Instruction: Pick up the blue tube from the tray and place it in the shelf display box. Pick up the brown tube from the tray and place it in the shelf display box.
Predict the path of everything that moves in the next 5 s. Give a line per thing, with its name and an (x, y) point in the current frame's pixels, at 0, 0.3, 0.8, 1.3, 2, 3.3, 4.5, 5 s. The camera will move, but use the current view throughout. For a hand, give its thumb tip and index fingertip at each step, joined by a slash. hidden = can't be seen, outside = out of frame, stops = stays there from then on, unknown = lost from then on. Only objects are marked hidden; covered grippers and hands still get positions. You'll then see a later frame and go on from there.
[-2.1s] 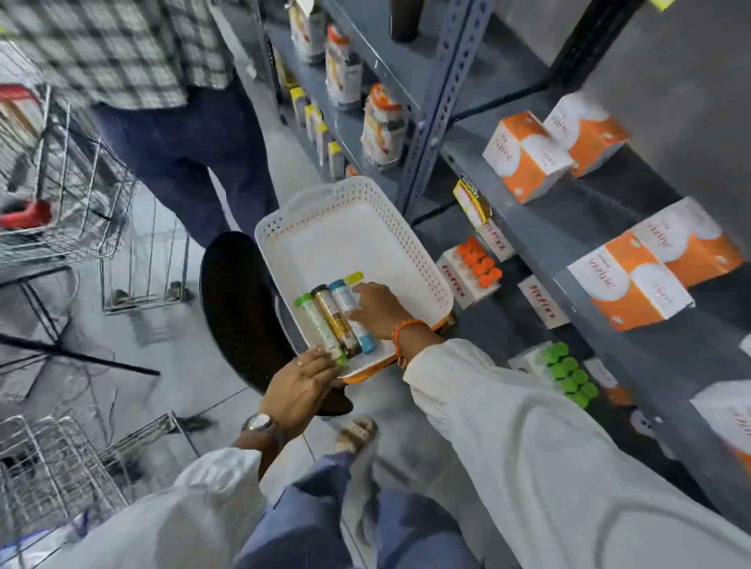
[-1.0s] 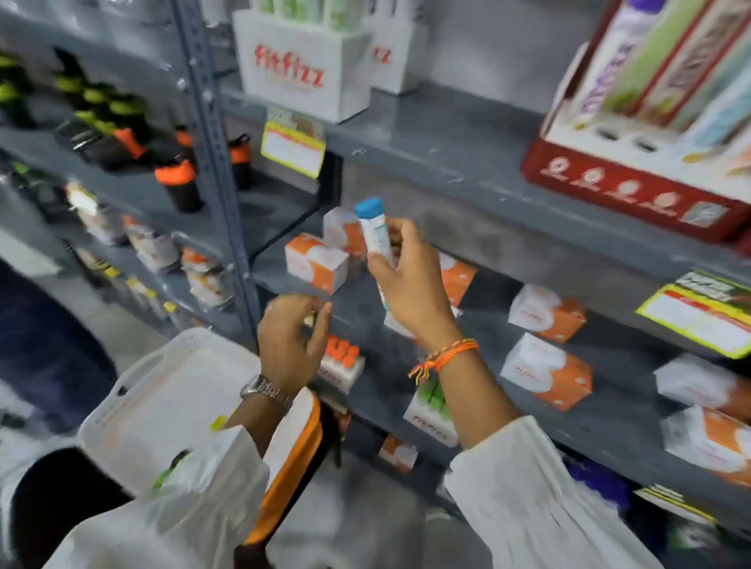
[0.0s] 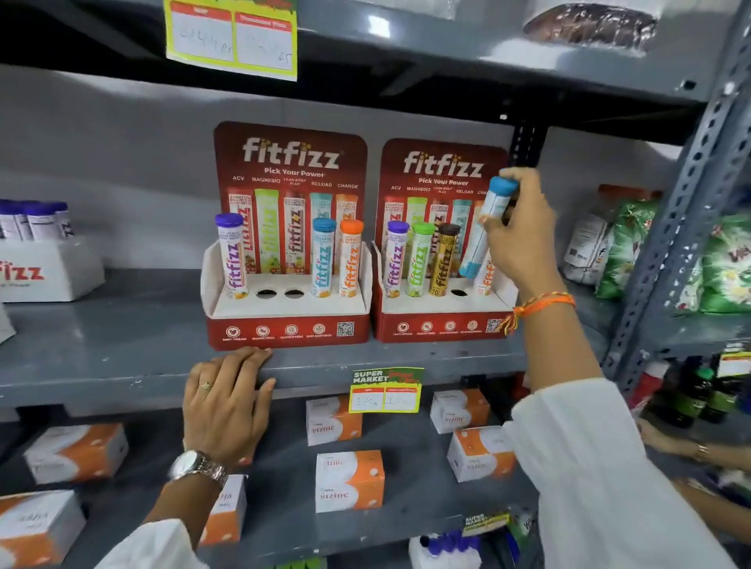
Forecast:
blue-capped tube: (487, 229) (474, 250) (467, 256) (472, 254) (475, 254) (464, 260) stops
left hand: (265, 373)/(256, 353) (267, 370)/(255, 351) (269, 370)/(255, 356) (267, 371)/(255, 355) (267, 371)/(254, 354) (265, 373)/(254, 353) outside outside
right hand: (489, 221)/(501, 176) (482, 238)/(485, 207) (465, 227)/(476, 212) (488, 227)/(467, 214) (489, 223)/(473, 214) (479, 242)/(468, 176) outside outside

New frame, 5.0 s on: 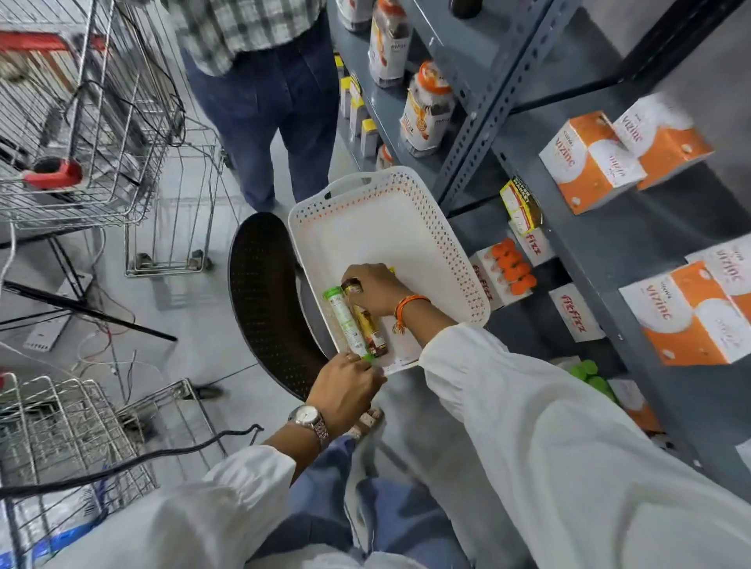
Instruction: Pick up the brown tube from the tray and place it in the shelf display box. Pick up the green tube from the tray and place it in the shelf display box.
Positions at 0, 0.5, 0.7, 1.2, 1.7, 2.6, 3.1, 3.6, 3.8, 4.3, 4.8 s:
brown tube: (366, 319) (428, 251) (545, 225) hidden hidden hidden hidden hidden hidden hidden hidden
left hand: (371, 395)/(368, 394) (418, 337)/(404, 331) (472, 299)/(469, 294) outside outside outside outside outside outside (449, 341)/(456, 332) (362, 410)/(369, 390)
right hand: (351, 297)/(346, 286) (425, 222)/(420, 204) (555, 187)/(563, 152) unknown

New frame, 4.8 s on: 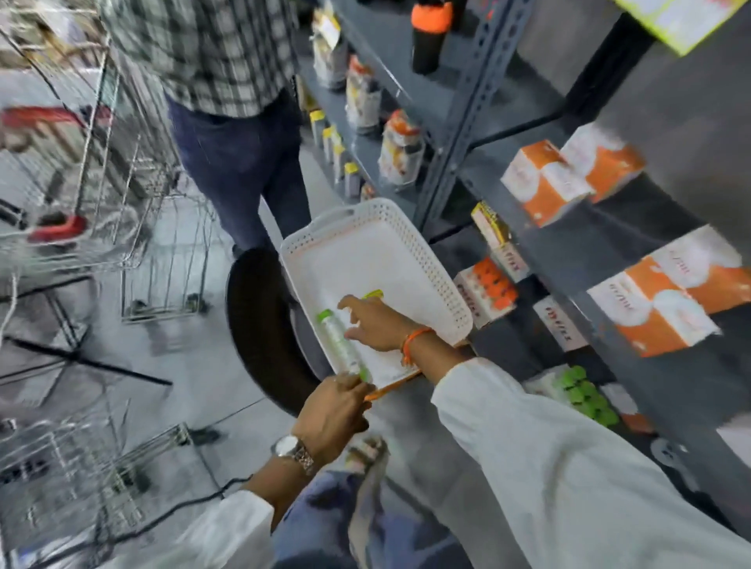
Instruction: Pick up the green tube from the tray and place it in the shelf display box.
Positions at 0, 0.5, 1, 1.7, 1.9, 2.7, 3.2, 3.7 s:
green-capped tube: (344, 347) (349, 339) (466, 220) hidden hidden hidden hidden hidden
left hand: (360, 425)/(365, 405) (359, 432)/(363, 412) (392, 378)/(396, 363) outside outside outside outside outside
right hand: (347, 333)/(344, 308) (338, 326)/(340, 309) (443, 202)/(451, 183) unknown

